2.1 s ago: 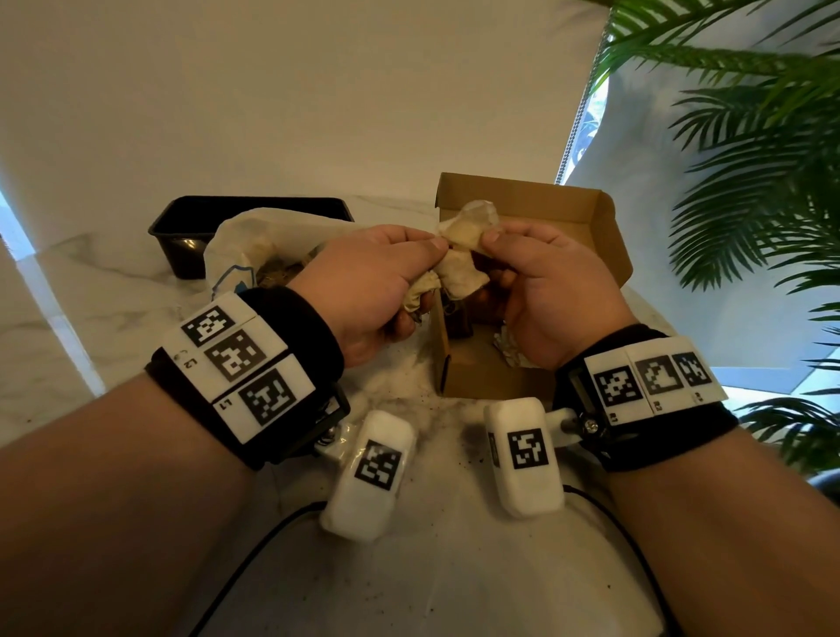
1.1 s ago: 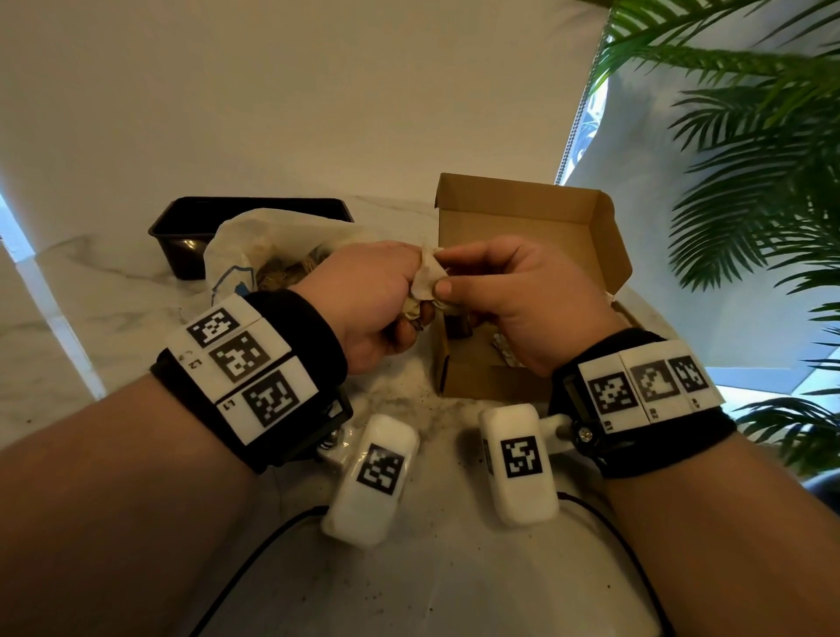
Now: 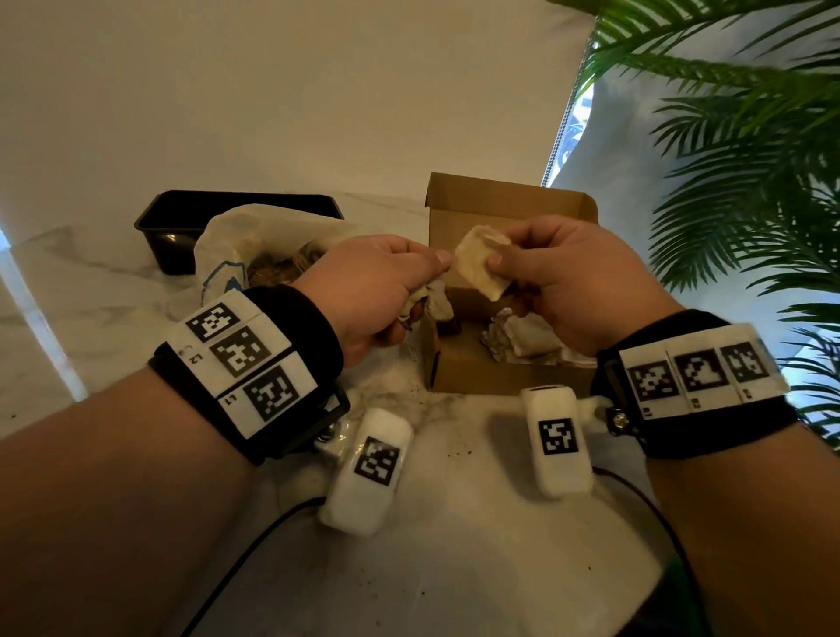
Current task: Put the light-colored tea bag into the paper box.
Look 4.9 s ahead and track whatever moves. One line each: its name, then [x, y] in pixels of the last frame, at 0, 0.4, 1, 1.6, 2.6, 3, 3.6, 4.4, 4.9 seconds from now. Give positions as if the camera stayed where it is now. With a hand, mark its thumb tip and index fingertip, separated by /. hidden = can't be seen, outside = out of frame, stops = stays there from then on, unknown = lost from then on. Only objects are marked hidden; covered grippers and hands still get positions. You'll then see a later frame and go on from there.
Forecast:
light-colored tea bag: [482, 260] [523, 338] hidden hidden [530, 343] stops
light-colored tea bag: [438, 302] [428, 292] [434, 259] [502, 232] [520, 309] stops
light-colored tea bag with string and tag: [411, 305] [409, 294] [405, 277] [403, 296] [397, 274] [400, 266] [422, 263] [473, 258] [472, 288]
left hand: [447, 254]/[444, 266] [432, 244]/[432, 258] [430, 212]/[431, 226] [436, 248]/[448, 259] [394, 244]/[420, 240] [391, 229]/[421, 230] [388, 193]/[429, 229] [448, 280]/[449, 285] [386, 198]/[392, 204]
right hand: [492, 258]/[487, 245] [537, 336]/[523, 316] [451, 236]/[438, 272] [501, 247]/[493, 237] [525, 299]/[525, 292] [475, 234]/[485, 250] [426, 245]/[420, 250] [478, 249]/[465, 223] [455, 257]/[433, 259]

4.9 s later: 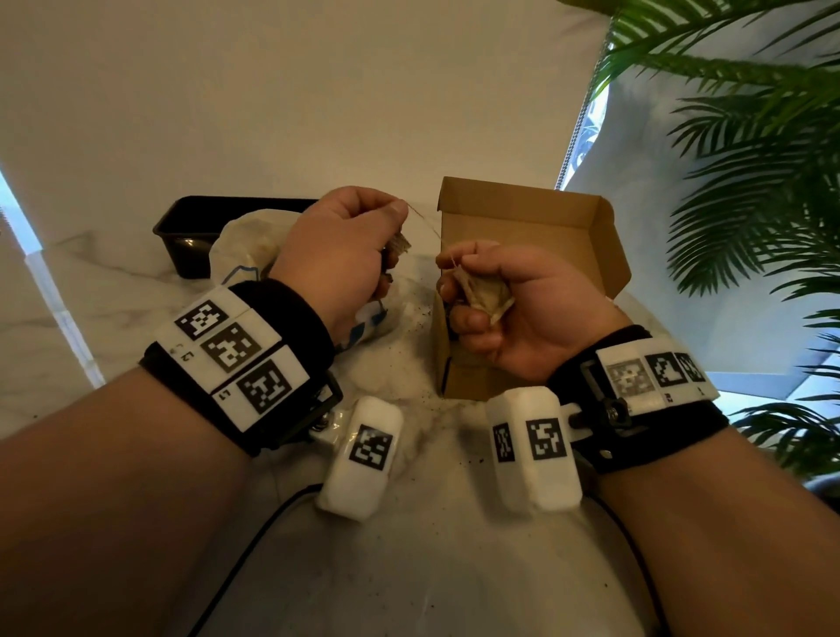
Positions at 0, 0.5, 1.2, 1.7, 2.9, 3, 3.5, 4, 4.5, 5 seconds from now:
light-colored tea bag with string and tag: [484, 293] [483, 250] [510, 239] [475, 267] [556, 233] [569, 245] [552, 331] hidden hidden hidden
dark-colored tea bag: hidden hidden hidden hidden hidden hidden [395, 282] [403, 277] [406, 289] [451, 275]
left hand: [398, 202]/[404, 208] [427, 239]/[428, 245] [451, 287]/[456, 286] [459, 258]/[457, 255] [416, 206]/[433, 239] [418, 207]/[434, 241] [400, 196]/[433, 239] [392, 161]/[451, 238] [400, 160]/[431, 228] [388, 179]/[418, 212]
right hand: [467, 261]/[444, 263] [501, 218]/[489, 170] [508, 219]/[515, 182] [469, 245]/[468, 222] [566, 219]/[574, 186] [577, 236]/[579, 206] [542, 318]/[546, 292] [416, 221]/[418, 253] [401, 250]/[397, 260] [432, 235]/[435, 241]

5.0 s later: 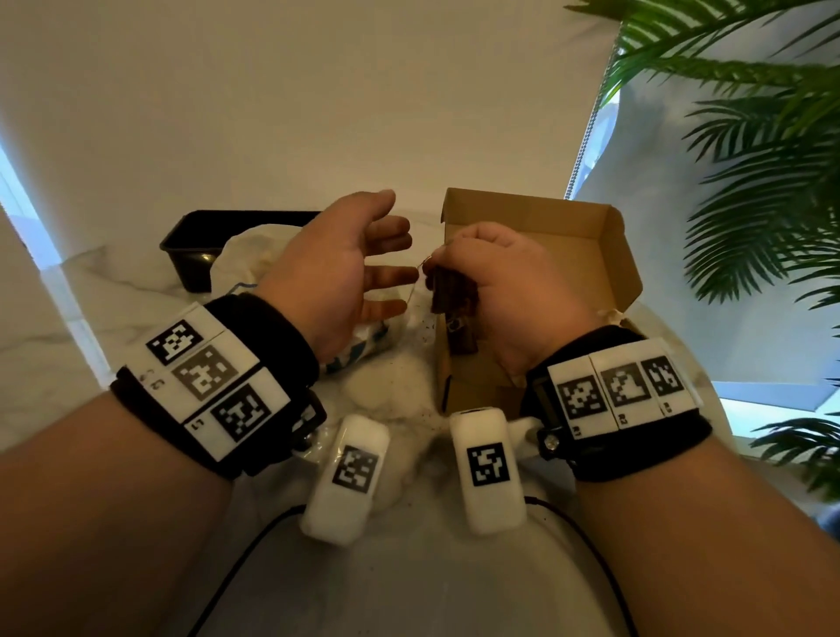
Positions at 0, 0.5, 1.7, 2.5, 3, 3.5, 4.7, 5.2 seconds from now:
dark-colored tea bag: [451, 290] [475, 268] [477, 234] [450, 313] [464, 256] [451, 264] [503, 290] [484, 325]
left hand: [386, 194]/[418, 225] [429, 269]/[449, 262] [405, 252]/[405, 256] [445, 250]/[449, 254] [432, 240]/[432, 248] [424, 235]/[426, 246] [433, 261]/[445, 275] [453, 323]/[464, 332]
right hand: [431, 250]/[434, 256] [471, 228]/[451, 218] [483, 203]/[475, 174] [434, 291]/[428, 285] [455, 234]/[443, 205] [448, 241]/[442, 214] [499, 266]/[488, 247] [492, 325]/[474, 312]

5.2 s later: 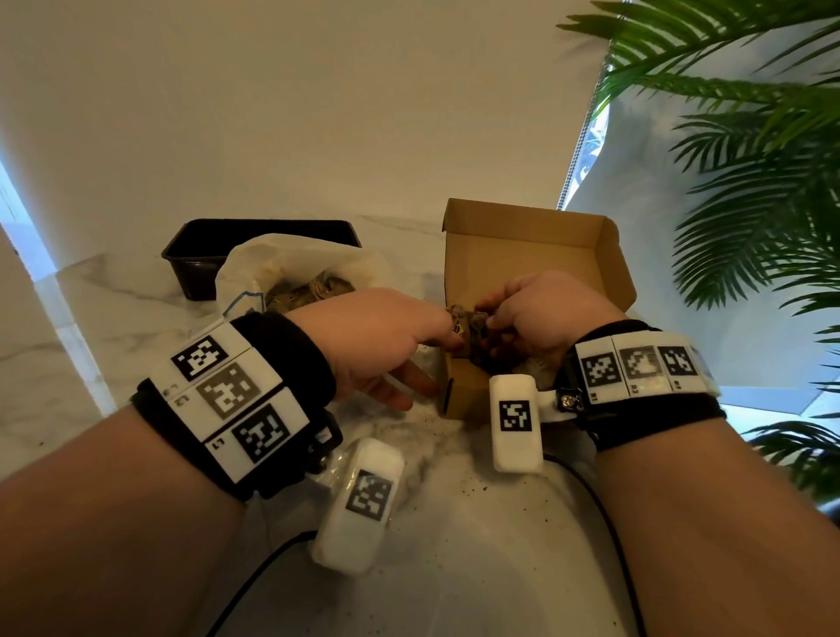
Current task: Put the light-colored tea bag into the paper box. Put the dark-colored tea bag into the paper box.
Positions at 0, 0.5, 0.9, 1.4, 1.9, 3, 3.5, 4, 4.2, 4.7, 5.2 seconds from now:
white plastic bag with blue print: [291, 278] [291, 278] [291, 278] [291, 278] [301, 306] [313, 287] [315, 262] [304, 238] [304, 240] [310, 232] [331, 254]
left hand: [455, 331]/[464, 339] [453, 328]/[467, 339] [454, 317]/[465, 328] [456, 247]/[467, 197] [289, 283]/[251, 304] [272, 310]/[277, 307] [310, 312]/[322, 296] [301, 290]/[331, 259] [304, 307]/[332, 265] [310, 294]/[307, 227] [320, 310]/[334, 250]
right hand: [491, 332]/[473, 319] [485, 311]/[481, 332] [475, 285]/[478, 300] [503, 180]/[391, 215] [337, 253]/[332, 266] [357, 308]/[369, 318] [383, 283]/[381, 261] [371, 252]/[326, 235] [365, 266]/[337, 259] [306, 272]/[342, 226] [359, 283]/[355, 243]

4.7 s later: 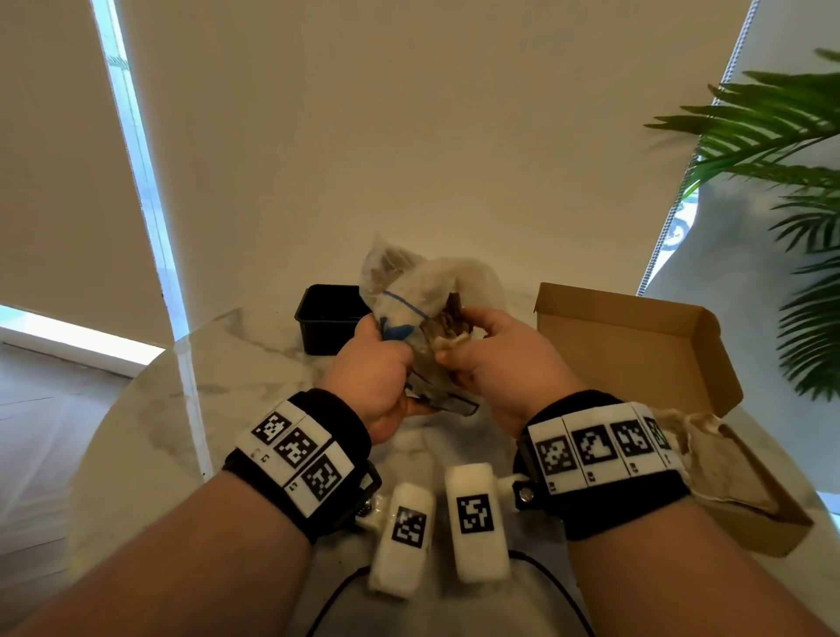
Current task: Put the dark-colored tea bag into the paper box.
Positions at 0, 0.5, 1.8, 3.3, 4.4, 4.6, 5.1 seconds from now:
white plastic bag with blue print: [428, 319] [440, 336] [443, 372] [394, 344] stops
bunch of light and dark tea bags: hidden hidden [497, 293] [511, 406] [462, 341] [453, 340] [451, 355]
light-colored tea bag: hidden hidden hidden hidden [543, 326] [541, 327] [514, 341]
left hand: [416, 367]/[419, 310] [423, 382]/[438, 329] [417, 379]/[417, 375] [520, 331]/[571, 384] [470, 312]/[491, 315] [466, 313]/[479, 316] [475, 329]/[476, 338]
right hand: [423, 353]/[446, 308] [457, 360]/[455, 323] [501, 297]/[498, 283] [516, 402]/[497, 378] [530, 342]/[516, 312] [528, 323]/[526, 314] [521, 329]/[498, 326]

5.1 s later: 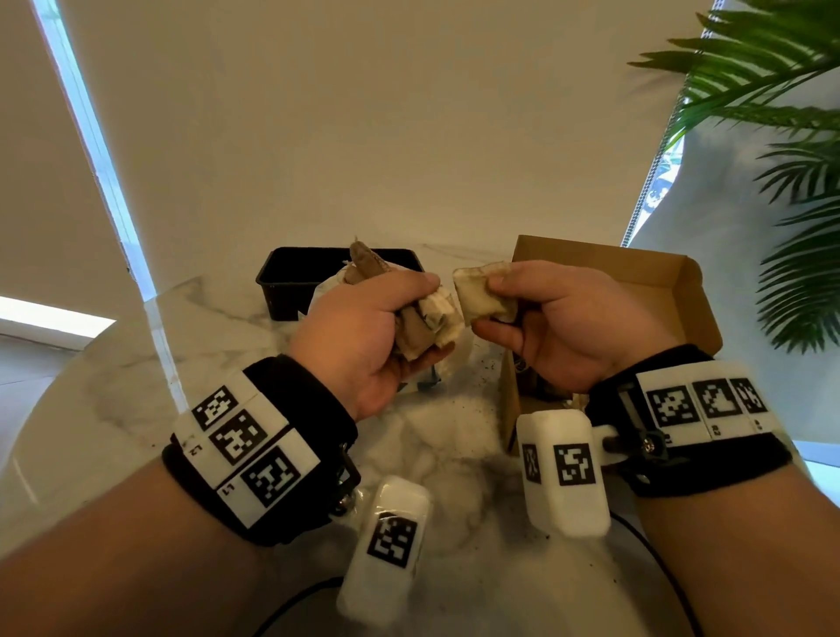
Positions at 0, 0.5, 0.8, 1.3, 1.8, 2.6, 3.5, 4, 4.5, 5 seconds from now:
bunch of light and dark tea bags: [413, 309] [430, 335] [429, 326] [478, 312] [510, 315] [506, 314] [497, 314] [494, 309] [494, 313] [498, 316]
light-colored tea bag: [483, 293] [483, 307] [473, 288] [637, 359] [627, 411] hidden hidden hidden hidden hidden
left hand: [440, 279]/[439, 288] [468, 304]/[472, 318] [456, 289]/[465, 299] [498, 261]/[500, 285] [526, 268]/[536, 293] [515, 278]/[533, 288] [530, 283]/[538, 292] [513, 290]/[521, 289] [515, 290]/[526, 292] [514, 280]/[527, 293]
right hand: [490, 278]/[466, 277] [483, 281]/[477, 277] [485, 282]/[474, 258] [650, 363]/[626, 332] [635, 413]/[625, 389] [559, 280]/[546, 286] [543, 309]/[542, 283] [545, 296]/[536, 279] [527, 308]/[528, 305] [543, 296]/[551, 298]

